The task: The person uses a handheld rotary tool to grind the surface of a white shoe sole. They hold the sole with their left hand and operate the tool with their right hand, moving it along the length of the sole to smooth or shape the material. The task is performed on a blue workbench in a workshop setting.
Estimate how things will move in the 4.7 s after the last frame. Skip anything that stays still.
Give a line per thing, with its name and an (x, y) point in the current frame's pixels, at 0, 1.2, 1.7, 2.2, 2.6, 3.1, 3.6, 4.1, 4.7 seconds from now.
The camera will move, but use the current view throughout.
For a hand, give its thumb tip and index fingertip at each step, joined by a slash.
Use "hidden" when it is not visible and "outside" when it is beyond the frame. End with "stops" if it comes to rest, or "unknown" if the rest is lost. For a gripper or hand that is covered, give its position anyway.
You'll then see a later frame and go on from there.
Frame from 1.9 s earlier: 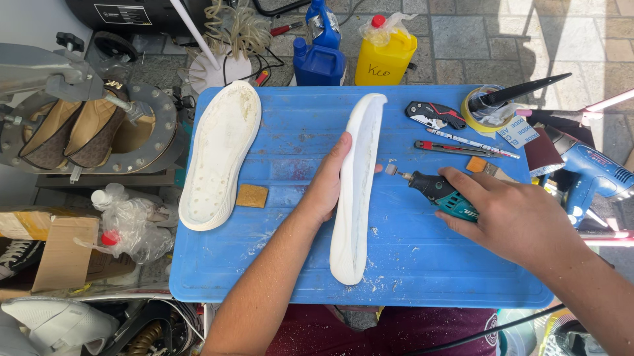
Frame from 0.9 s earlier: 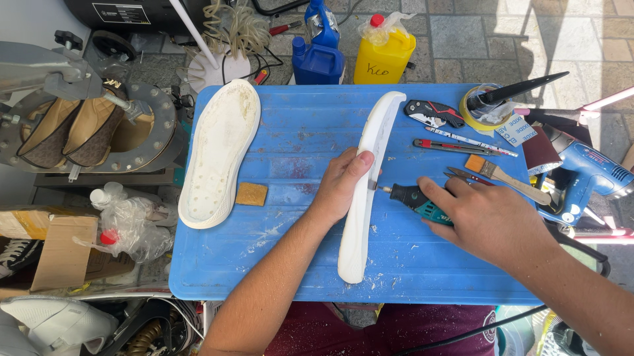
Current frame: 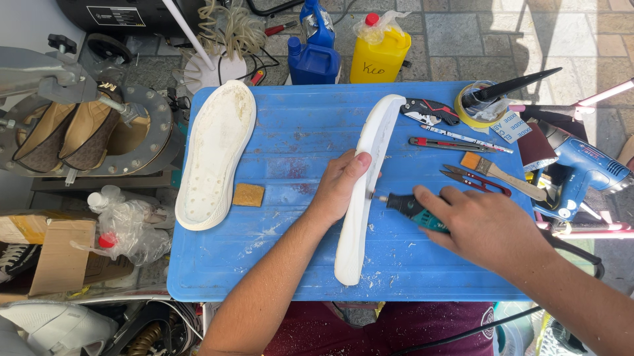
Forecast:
white shoe sole: (362, 188) (362, 185) (362, 185) (361, 185) (362, 184) (362, 178) (373, 160) stops
teal and black rotary tool: (426, 216) (425, 214) (426, 216) (427, 217) (426, 222) (431, 219) (444, 211) (437, 208) (434, 215)
left hand: (361, 157)/(378, 163) (365, 160)/(372, 170) (363, 159)/(374, 168) (362, 158)/(375, 161) (362, 158)/(376, 158) (361, 155)/(379, 152) (381, 164)/(386, 146) (389, 175)/(382, 133) (384, 174)/(381, 139)
right hand: (425, 234)/(417, 187) (427, 236)/(417, 188) (427, 237)/(417, 188) (430, 238)/(419, 190) (425, 244)/(417, 196) (430, 239)/(424, 193) (440, 232)/(438, 184) (429, 224)/(432, 177) (431, 233)/(427, 187)

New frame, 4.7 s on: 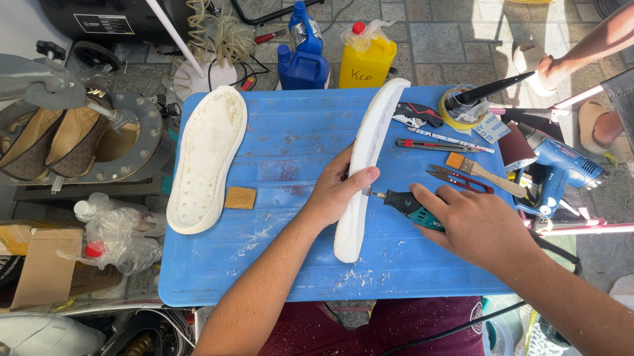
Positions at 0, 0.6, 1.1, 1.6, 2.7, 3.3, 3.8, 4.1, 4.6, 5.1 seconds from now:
white shoe sole: (365, 161) (364, 162) (341, 163) (360, 164) (365, 143) (372, 140) stops
teal and black rotary tool: (422, 213) (418, 222) (415, 226) (452, 219) (431, 182) (427, 198) (429, 198) (428, 197) (431, 198) (426, 205)
left hand: (374, 173)/(370, 140) (372, 174)/(370, 145) (345, 175)/(351, 163) (356, 157)/(370, 164) (361, 150)/(372, 139) stops
right hand: (420, 230)/(415, 186) (413, 241)/(410, 195) (419, 246)/(408, 199) (446, 239)/(442, 191) (431, 202)/(421, 152) (427, 216)/(419, 169) (428, 218)/(419, 172) (428, 217)/(419, 172) (427, 215)/(423, 168) (425, 222)/(417, 177)

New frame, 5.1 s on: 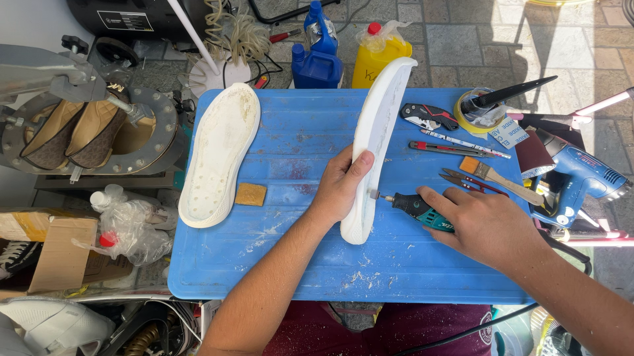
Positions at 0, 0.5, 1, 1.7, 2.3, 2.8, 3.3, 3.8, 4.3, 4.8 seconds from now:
teal and black rotary tool: (430, 215) (429, 211) (427, 217) (431, 206) (426, 222) (427, 217) (425, 219) (423, 226) (427, 215) (424, 218)
right hand: (428, 232)/(422, 186) (428, 231)/(421, 186) (426, 234)/(419, 188) (429, 224)/(423, 177) (424, 241)/(414, 195) (427, 235)/(419, 191) (427, 239)/(417, 194) (426, 246)/(412, 199) (432, 237)/(421, 190) (428, 239)/(414, 191)

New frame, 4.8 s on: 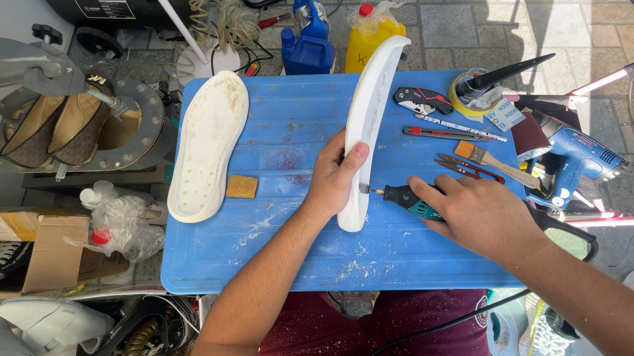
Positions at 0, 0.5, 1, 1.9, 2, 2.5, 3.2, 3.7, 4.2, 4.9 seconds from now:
white shoe sole: (365, 131) (363, 130) (361, 131) (361, 131) (362, 131) (350, 125) stops
left hand: (365, 147)/(370, 131) (361, 148)/(367, 129) (361, 146)/(369, 137) (359, 148)/(367, 136) (359, 148)/(366, 137) (349, 161)/(354, 133) (349, 162)/(356, 135) (345, 161)/(352, 136) (343, 163)/(352, 139) (345, 166)/(354, 144)

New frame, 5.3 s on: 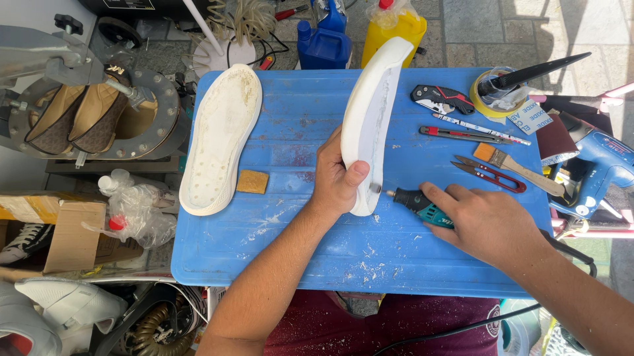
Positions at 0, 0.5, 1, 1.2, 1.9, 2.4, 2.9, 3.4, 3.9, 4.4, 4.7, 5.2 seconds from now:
white shoe sole: (368, 126) (357, 141) (351, 145) (347, 144) (348, 144) (345, 147) (350, 196) (353, 199) (351, 199) (356, 201) (360, 202) (347, 191)
teal and black rotary tool: (431, 211) (454, 194) (434, 186) (433, 189) (431, 191) (431, 191) (458, 181) (454, 184) (450, 190) (451, 194) (463, 184) (450, 169)
left hand: (363, 166)/(373, 135) (379, 202)/(363, 120) (365, 202)/(361, 114) (361, 199)/(356, 112) (363, 195)/(356, 116) (363, 194)/(352, 112) (386, 194)/(388, 139) (385, 183)/(391, 141) (384, 183)/(389, 142) (387, 188)/(390, 144) (381, 186)/(386, 138) (378, 161)/(381, 133)
right hand: (429, 230)/(423, 184) (446, 213)/(448, 166) (429, 206)/(427, 159) (428, 208)/(425, 163) (428, 209)/(425, 164) (429, 212)/(425, 164) (455, 201)/(458, 155) (451, 205)/(451, 160) (446, 210)/(446, 163) (448, 214)/(448, 167) (454, 206)/(462, 160) (446, 190)/(450, 144)

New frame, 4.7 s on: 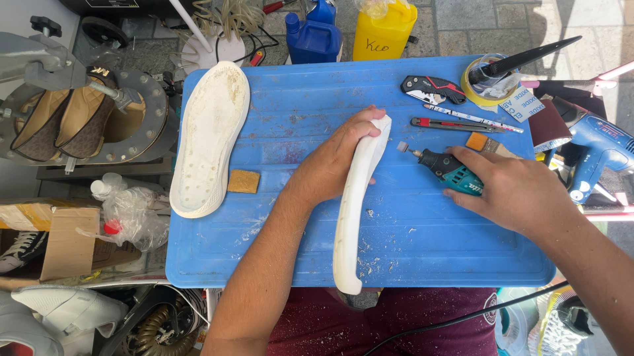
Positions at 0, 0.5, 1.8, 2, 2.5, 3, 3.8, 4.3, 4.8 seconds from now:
white shoe sole: (354, 198) (339, 187) (339, 187) (339, 187) (340, 188) (342, 189) stops
teal and black rotary tool: (457, 175) (443, 160) (439, 173) stops
left hand: (374, 180)/(377, 132) (370, 155)/(373, 126) (371, 158)/(373, 126) (371, 159)/(373, 127) (369, 157)/(374, 127) (370, 161)/(376, 127) (371, 161)/(376, 128) (370, 160)/(375, 127) (372, 165)/(375, 128)
right hand: (448, 197)/(455, 151) (440, 182)/(443, 135) (434, 195)/(441, 152) (431, 194)/(438, 150) (430, 196)/(437, 151) (434, 196)/(438, 150) (433, 197)/(437, 152) stops

